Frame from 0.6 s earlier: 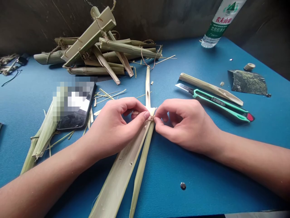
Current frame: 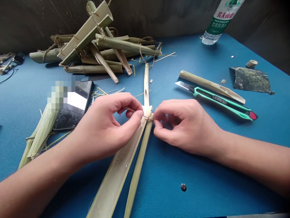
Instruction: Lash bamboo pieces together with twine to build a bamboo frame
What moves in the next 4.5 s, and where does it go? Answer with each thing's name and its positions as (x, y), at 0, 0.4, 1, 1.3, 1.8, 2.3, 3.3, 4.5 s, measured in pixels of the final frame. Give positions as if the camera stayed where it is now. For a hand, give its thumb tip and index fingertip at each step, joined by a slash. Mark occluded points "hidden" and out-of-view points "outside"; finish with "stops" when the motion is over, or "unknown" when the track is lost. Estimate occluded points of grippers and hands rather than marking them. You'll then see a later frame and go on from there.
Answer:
twine-lashed bamboo frame: (126, 159) (127, 157) (128, 156) (126, 156) (113, 134) hidden hidden hidden
left hand: (143, 113)/(143, 118) (144, 112)/(144, 117) (141, 110)/(139, 115) (142, 132)/(114, 133) (131, 128)/(110, 136) unknown
right hand: (160, 124)/(159, 128) (160, 124)/(160, 127) (160, 124)/(161, 128) (160, 121)/(162, 124) (157, 96)/(163, 102) unknown

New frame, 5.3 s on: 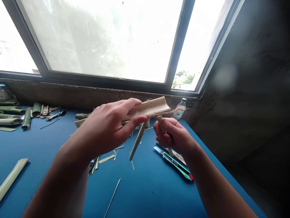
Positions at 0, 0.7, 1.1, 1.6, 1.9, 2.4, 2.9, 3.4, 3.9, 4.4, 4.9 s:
twine-lashed bamboo frame: (140, 111) (140, 110) (141, 109) (141, 110) (128, 103) (118, 109) (124, 111) (132, 116) (139, 116) (135, 116) (130, 112)
left hand: (146, 121)/(143, 109) (145, 117)/(143, 113) (145, 118)/(142, 106) (145, 119)/(143, 114) (132, 112)/(135, 101) (127, 116)/(125, 102) (131, 119)/(130, 110) (137, 124)/(135, 113) (143, 121)/(143, 111) (141, 121)/(140, 112) (140, 118)/(137, 108)
right hand: (161, 118)/(158, 136) (155, 121)/(153, 132) (157, 118)/(156, 134) (155, 121)/(152, 128) (143, 130)/(140, 134) (155, 116)/(153, 114) (162, 111)/(160, 111) (151, 122)/(153, 116) (156, 120)/(156, 123) (153, 126)/(153, 128) (154, 126)/(157, 126)

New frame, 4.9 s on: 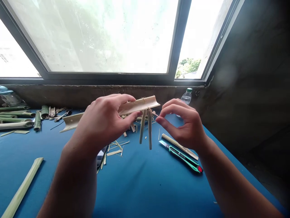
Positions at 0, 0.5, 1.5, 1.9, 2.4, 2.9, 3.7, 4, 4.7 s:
twine-lashed bamboo frame: (130, 108) (128, 110) (136, 114) (136, 108) (148, 106) (154, 105) (140, 112) (141, 115) (126, 110)
left hand: (141, 114)/(138, 103) (139, 114)/(136, 109) (143, 126)/(143, 115) (150, 132)/(144, 108) (153, 113)/(151, 109) (152, 107)/(150, 112) (139, 125)/(144, 101) (142, 125)/(148, 96) (124, 118)/(128, 109)
right hand: (157, 120)/(160, 121) (162, 113)/(165, 124) (155, 121)/(154, 120) (159, 123)/(158, 125) (160, 125)/(160, 126) (159, 124)/(164, 127) (152, 137)/(155, 125) (144, 130)/(150, 131) (162, 132)/(165, 132)

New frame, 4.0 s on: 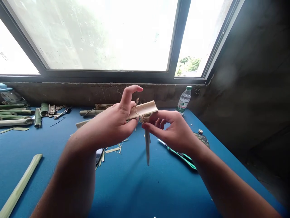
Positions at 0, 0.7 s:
twine-lashed bamboo frame: (137, 112) (124, 108)
left hand: (138, 122)/(145, 93) (122, 115)/(125, 106)
right hand: (140, 127)/(146, 128) (158, 128)/(162, 129)

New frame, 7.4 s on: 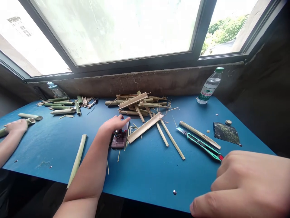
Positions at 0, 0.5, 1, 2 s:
green-capped water bottle: (209, 87) (209, 87) (209, 87) (231, 83)

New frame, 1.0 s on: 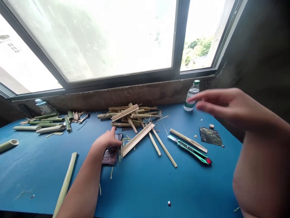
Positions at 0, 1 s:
green-capped water bottle: (192, 96) (203, 95)
right hand: (195, 110)/(191, 102) (200, 78)/(209, 77)

